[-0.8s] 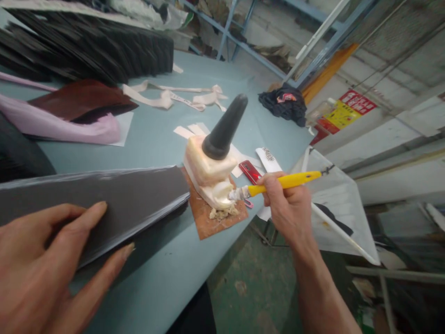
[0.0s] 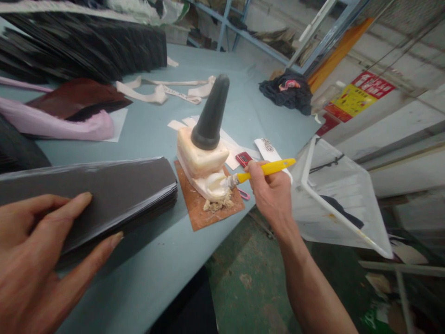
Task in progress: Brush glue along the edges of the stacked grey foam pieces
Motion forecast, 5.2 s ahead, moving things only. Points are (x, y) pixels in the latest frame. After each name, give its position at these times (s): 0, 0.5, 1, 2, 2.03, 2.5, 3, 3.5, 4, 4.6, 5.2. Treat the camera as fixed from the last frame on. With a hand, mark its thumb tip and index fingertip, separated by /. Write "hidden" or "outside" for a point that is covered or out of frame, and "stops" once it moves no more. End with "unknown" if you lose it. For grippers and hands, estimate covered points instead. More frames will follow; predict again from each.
yellow-handled glue brush: (260, 172) (258, 173) (263, 176) (189, 137) (189, 137) (186, 137) (177, 138) (137, 139) (50, 130) outside (33, 137)
right hand: (248, 164)/(244, 177) (249, 164)/(246, 176) (250, 163)/(248, 177) (169, 118)/(183, 139) (168, 119)/(182, 140) (159, 131)/(169, 146) (148, 129)/(165, 144) (95, 129)/(131, 146) outside/(43, 142) outside outside/(26, 146)

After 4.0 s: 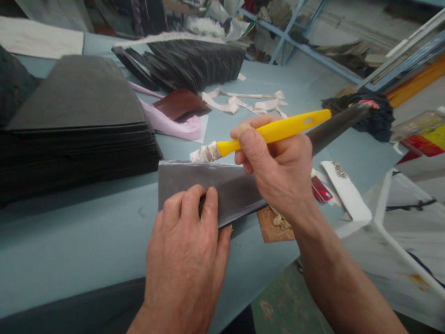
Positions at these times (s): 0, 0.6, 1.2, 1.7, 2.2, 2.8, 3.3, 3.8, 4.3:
yellow-handled glue brush: (261, 135) (225, 132) (233, 137) (261, 140) (291, 145) (408, 182) (380, 199) (334, 233) (313, 233)
left hand: (215, 221)/(212, 191) (217, 223)/(214, 192) (214, 221)/(213, 190) (217, 223)/(213, 190) (220, 223)/(212, 191) (219, 223)/(209, 191) (215, 221)/(205, 189) (191, 190)/(188, 171) (190, 194)/(194, 175)
right hand: (232, 118)/(231, 140) (189, 121)/(196, 141) (205, 126)/(210, 141) (238, 129)/(238, 144) (277, 133)/(266, 148) (412, 162)/(352, 173) (381, 183)/(333, 190) (315, 228)/(285, 224) (292, 232)/(266, 223)

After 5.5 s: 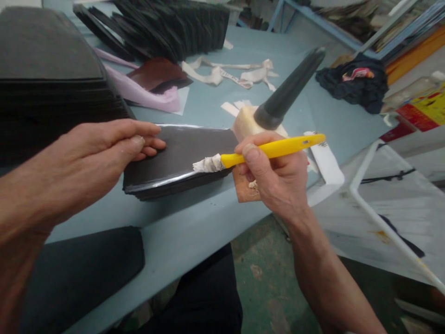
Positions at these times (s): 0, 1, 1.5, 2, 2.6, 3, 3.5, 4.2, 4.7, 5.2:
yellow-handled glue brush: (260, 152) (310, 146) (337, 151) (291, 118) (253, 107) (270, 108) (322, 120) (331, 194) (315, 214) (339, 267)
right hand: (244, 145)/(233, 156) (307, 131)/(289, 146) (348, 134)/(314, 148) (286, 100)/(269, 118) (239, 91)/(234, 113) (260, 92)/(253, 112) (319, 97)/(294, 118) (335, 180)/(302, 185) (329, 204)/(292, 203) (312, 257)/(306, 263)

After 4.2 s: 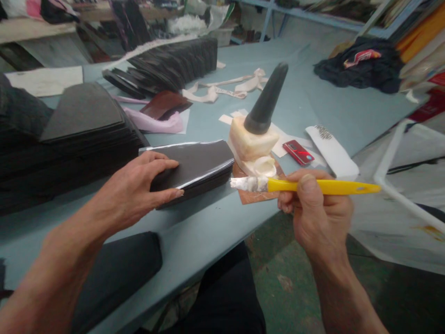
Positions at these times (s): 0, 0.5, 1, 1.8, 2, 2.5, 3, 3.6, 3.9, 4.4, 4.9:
yellow-handled glue brush: (305, 186) (293, 206) (309, 248) (327, 185) (235, 131) (177, 112) (191, 107) (200, 117) (187, 120) (157, 122) (125, 125)
left hand: (183, 187)/(178, 167) (182, 186)/(179, 168) (178, 177)/(178, 165) (177, 179)/(182, 172) (176, 179)/(182, 173) (176, 184)/(187, 175) (174, 182)/(185, 170) (174, 181)/(182, 169) (176, 183)/(186, 170) (179, 185)/(189, 177) (183, 182)/(189, 177)
right hand: (302, 174)/(284, 182) (299, 195)/(275, 198) (288, 242)/(280, 247) (367, 185)/(286, 146) (225, 106)/(208, 119) (156, 110)/(171, 126) (168, 105)/(182, 123) (179, 114)/(191, 130) (166, 118)/(180, 131) (134, 120)/(153, 132) (98, 125)/(127, 138)

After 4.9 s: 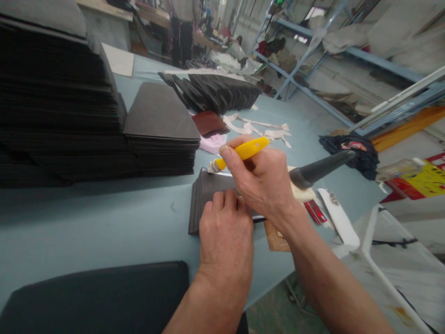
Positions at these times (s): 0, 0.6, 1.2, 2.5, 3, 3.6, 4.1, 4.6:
yellow-handled glue brush: (238, 154) (315, 161) (420, 257) (353, 242) (336, 254) (307, 277) outside (347, 326)
left hand: (237, 214)/(239, 208) (237, 212)/(239, 211) (253, 187)/(239, 198) (249, 168)/(237, 189) (249, 170)/(237, 189) (246, 169)/(238, 191) (248, 171)/(239, 192) (257, 189)/(242, 199)
right hand: (219, 146)/(223, 161) (312, 136)/(278, 156) (440, 236)/(380, 239) (344, 232)/(327, 228) (322, 240)/(310, 243) (288, 258)/(277, 266) (231, 321)/(221, 328) (360, 317)/(326, 314)

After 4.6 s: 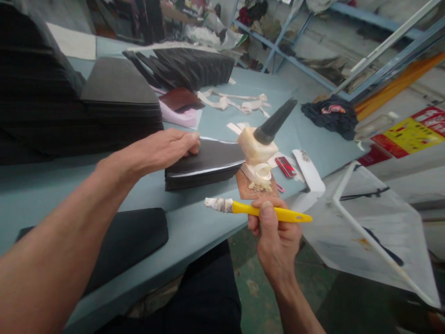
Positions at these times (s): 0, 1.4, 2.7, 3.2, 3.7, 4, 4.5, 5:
yellow-handled glue brush: (259, 211) (198, 221) (282, 226) (242, 234) (168, 158) (77, 178) hidden hidden
tapered grey foam piece: (206, 155) (206, 156) (167, 88) (37, 194) (63, 246) (65, 260) (83, 286) (68, 284)
left hand: (203, 136)/(201, 154) (204, 147)/(201, 157) (161, 130)/(155, 128) outside/(19, 208) outside/(11, 292) (7, 303)/(23, 298) outside/(3, 316) unknown
right hand: (263, 201)/(250, 210) (195, 215)/(189, 221) (283, 218)/(270, 222) (213, 237)/(193, 241) (93, 213)/(117, 191) unknown

